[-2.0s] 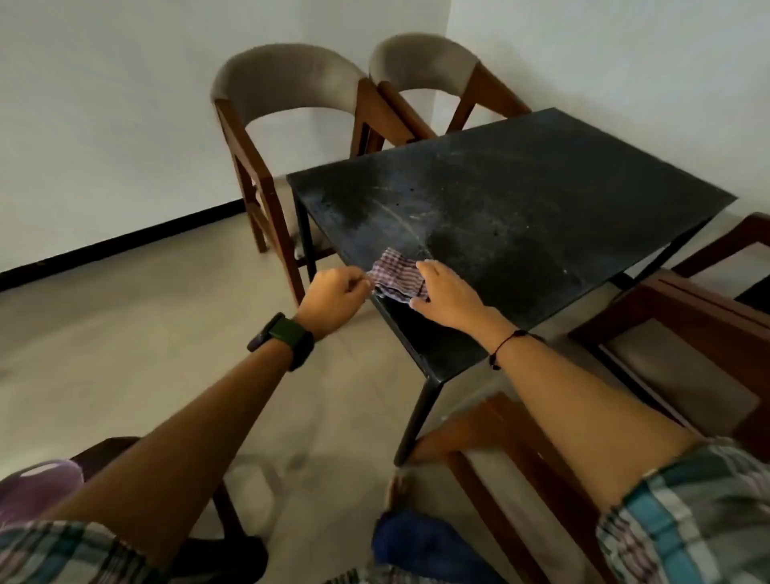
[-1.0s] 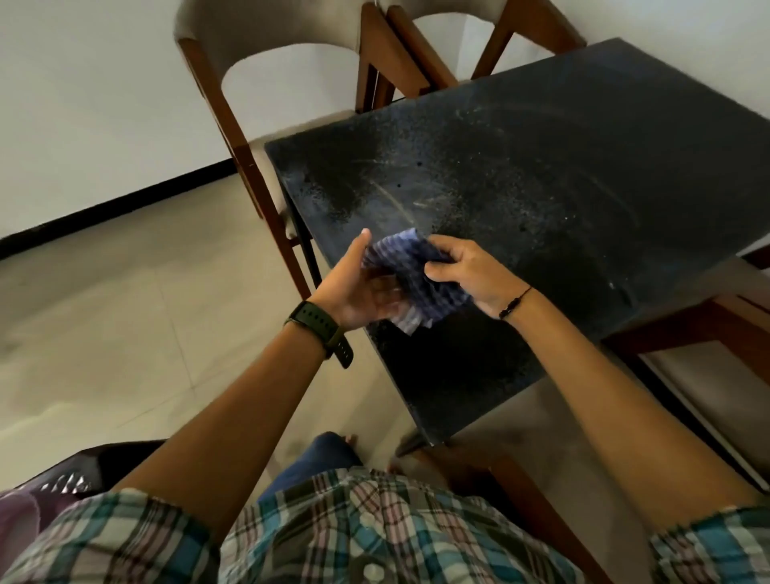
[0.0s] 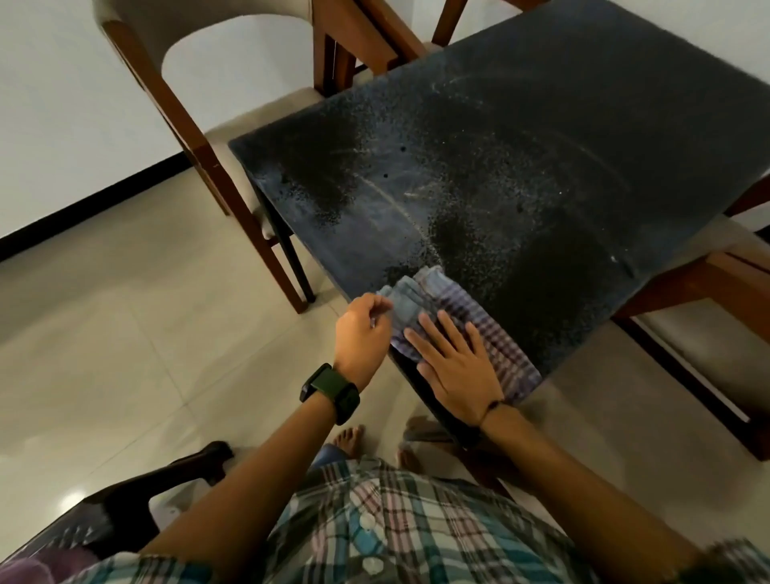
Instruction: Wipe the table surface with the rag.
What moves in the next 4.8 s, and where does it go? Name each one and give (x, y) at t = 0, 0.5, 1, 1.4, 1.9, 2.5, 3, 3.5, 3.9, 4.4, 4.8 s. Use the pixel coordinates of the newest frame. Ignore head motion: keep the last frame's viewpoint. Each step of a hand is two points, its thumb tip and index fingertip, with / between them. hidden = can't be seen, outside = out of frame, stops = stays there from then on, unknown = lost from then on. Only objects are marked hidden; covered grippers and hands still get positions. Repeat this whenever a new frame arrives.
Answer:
blue and purple checkered rag: (457, 337) (413, 292) (460, 372) (436, 258) (475, 287) (508, 318) (459, 377) (495, 349) (580, 273) (498, 349) (621, 249)
left hand: (379, 311)/(393, 304) (361, 304)/(373, 297) (369, 293)/(383, 285) (378, 294)/(394, 285) (386, 296)/(400, 287) (420, 290)/(438, 285) (427, 281)/(443, 278) (464, 281)/(478, 279) (488, 280)/(504, 277) (499, 265)/(513, 261) (481, 280)/(496, 274)
right hand: (420, 364)/(413, 332) (387, 321)/(376, 297) (435, 418)/(414, 383) (402, 275)/(398, 247) (441, 305)/(435, 276) (472, 333)/(470, 301) (432, 410)/(423, 375) (458, 375)/(452, 340) (560, 295)/(559, 271) (472, 377)/(448, 350) (592, 256)/(592, 232)

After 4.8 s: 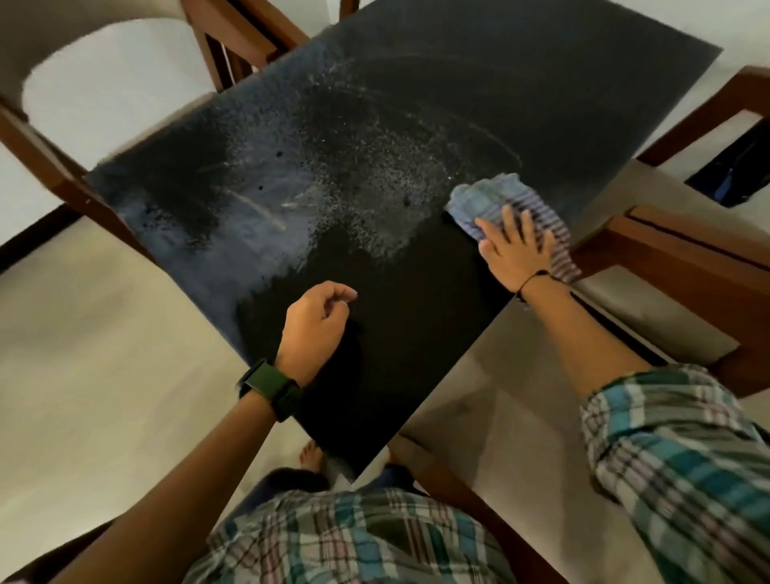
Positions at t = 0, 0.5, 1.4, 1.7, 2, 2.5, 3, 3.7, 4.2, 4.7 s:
blue and purple checkered rag: (513, 230) (388, 270) (436, 200) (296, 301) (370, 220) (302, 339) (205, 239) (179, 252) (230, 288) (134, 172)
left hand: (340, 298)/(357, 289) (330, 295)/(348, 285) (288, 293)/(306, 288) (281, 288)/(300, 281) (257, 289)/(273, 279) (198, 290)/(216, 279) (154, 302)/(171, 288) (100, 281)/(118, 268) (82, 257)/(100, 248) (58, 193)/(75, 185)
right hand: (484, 242)/(484, 216) (365, 299)/(351, 273) (405, 209)/(401, 184) (271, 328)/(272, 300) (337, 239)/(329, 212) (259, 383)/(248, 349) (172, 271)/(166, 241) (145, 277)/(156, 248) (196, 314)/(209, 278) (101, 195)/(101, 167)

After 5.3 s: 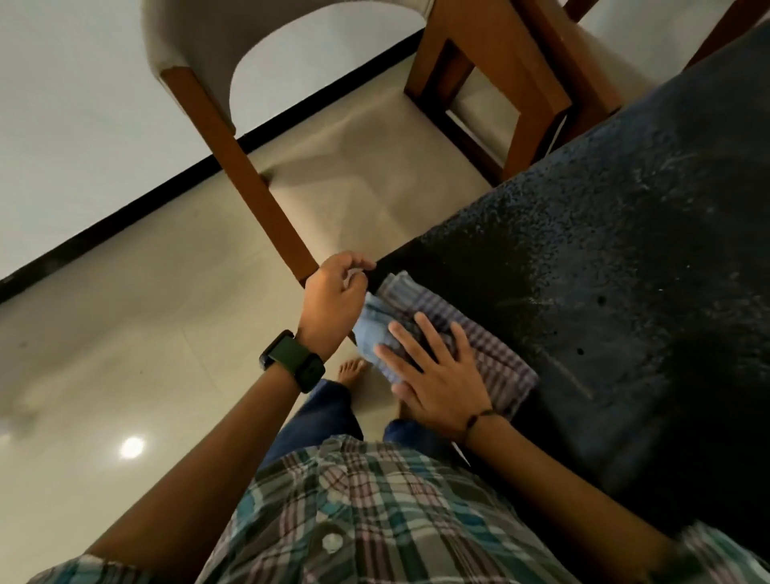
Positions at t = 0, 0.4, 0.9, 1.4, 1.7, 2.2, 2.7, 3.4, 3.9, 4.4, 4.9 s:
blue and purple checkered rag: (443, 349) (463, 256) (448, 272) (461, 272) (533, 223) (526, 260) (482, 314) (548, 220) (549, 232) (503, 273) (546, 223)
left hand: (354, 269)/(373, 262) (371, 223)/(390, 219) (410, 221)/(426, 222) (409, 198)/(426, 199) (436, 214)/(453, 215) (471, 210)/(489, 209) (493, 205)/(512, 202) (490, 213)/(508, 214) (518, 214)/(535, 214) (526, 210)/(547, 209) (477, 231)/(493, 234)
right hand: (399, 383)/(384, 346) (402, 233)/(418, 200) (393, 277)/(415, 258) (412, 244)/(429, 220) (496, 193)/(524, 164) (481, 239)/(501, 210) (425, 303)/(445, 264) (509, 197)/(534, 171) (515, 208)/(536, 178) (445, 271)/(452, 240) (495, 205)/(519, 172)

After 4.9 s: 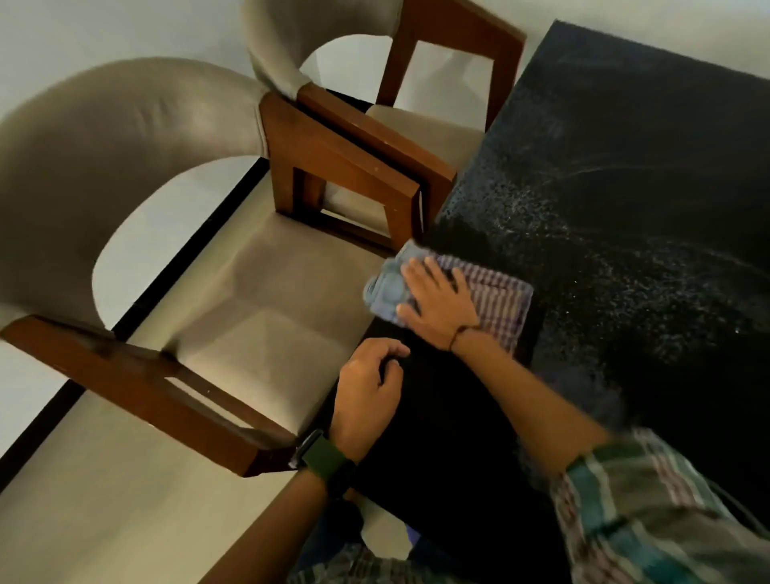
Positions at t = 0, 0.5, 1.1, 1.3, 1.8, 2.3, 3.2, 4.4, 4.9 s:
blue and purple checkered rag: (451, 297) (535, 330) (526, 467) (594, 364) (556, 513) (628, 421) (654, 526) (627, 355) (522, 343)
left hand: (395, 356)/(410, 351) (434, 345)/(451, 337) (476, 364)/(495, 360) (475, 391)/(495, 390) (502, 409)/(521, 412) (558, 432)/(581, 436) (613, 448)/(632, 447) (594, 340)/(606, 330) (545, 269)/(556, 250)
right hand: (400, 301)/(407, 263) (486, 316)/(494, 281) (471, 454)/(477, 408) (546, 339)/(565, 310) (496, 485)/(520, 440) (573, 395)/(589, 359) (598, 507)/(595, 455) (580, 337)/(584, 305) (473, 339)/(467, 311)

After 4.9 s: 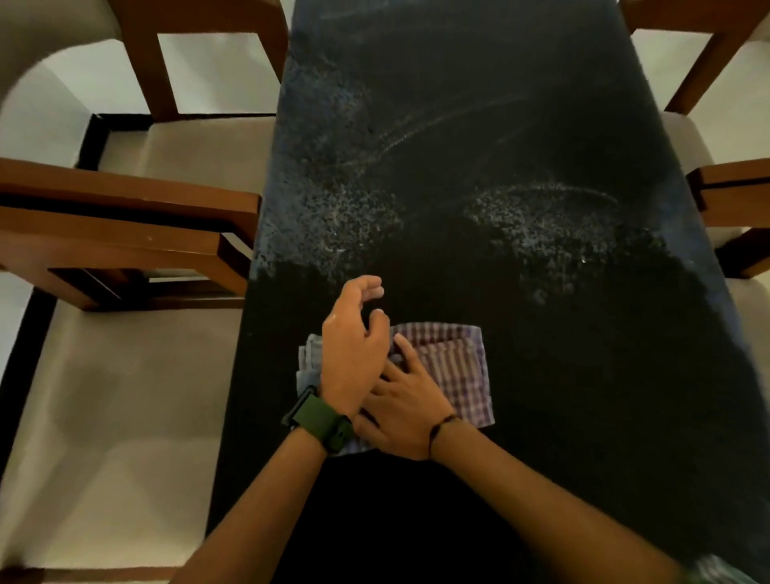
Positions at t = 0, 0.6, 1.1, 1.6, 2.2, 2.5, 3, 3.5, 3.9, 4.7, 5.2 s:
blue and purple checkered rag: (399, 383) (356, 290) (325, 200) (304, 231) (317, 266) (316, 183) (326, 214) (384, 289) (421, 238) (518, 303) (523, 213)
left hand: (381, 304)/(384, 276) (314, 275)/(320, 253) (284, 284)/(283, 259) (260, 272)/(258, 246) (243, 261)/(237, 235) (254, 276)/(248, 247) (275, 260)/(274, 237) (304, 217)/(307, 193) (338, 220)/(344, 198) (439, 215)/(449, 197) (503, 232)/(514, 218)
right hand: (344, 411)/(329, 373) (314, 320)/(297, 283) (281, 214)/(272, 182) (260, 248)/(247, 212) (266, 298)/(247, 263) (270, 191)/(268, 158) (284, 221)/(275, 187) (339, 310)/(325, 270) (374, 246)/(369, 208) (477, 316)/(466, 275) (484, 217)/(484, 182)

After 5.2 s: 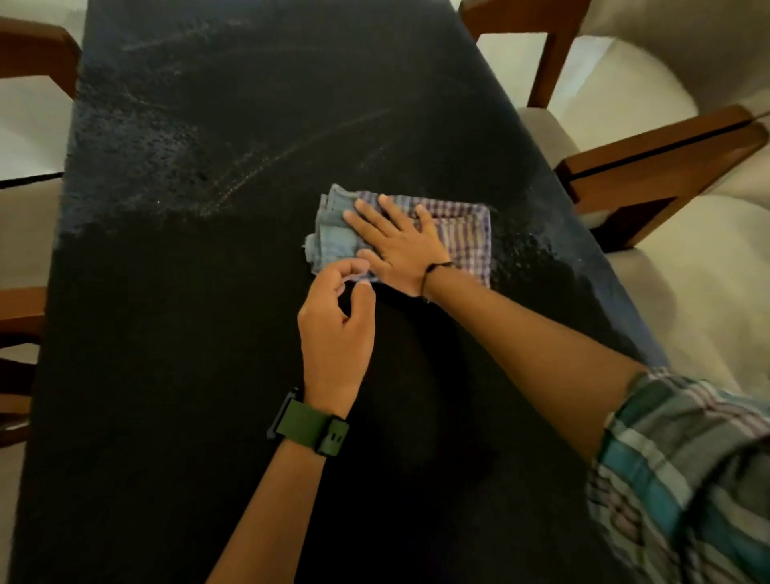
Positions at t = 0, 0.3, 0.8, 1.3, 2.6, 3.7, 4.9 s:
blue and purple checkered rag: (401, 240) (463, 388) (444, 235) (500, 212) (627, 356) (604, 311) (622, 343)
left hand: (364, 280)/(373, 261) (394, 261)/(403, 244) (436, 260)/(444, 247) (459, 244)/(458, 232) (550, 297)/(555, 284) (639, 311)/(635, 298) (707, 394)/(686, 373)
right hand: (357, 253)/(349, 213) (413, 413)/(389, 363) (403, 251)/(389, 212) (465, 217)/(450, 186) (586, 318)/(611, 287) (591, 281)/(609, 270) (612, 304)/(623, 294)

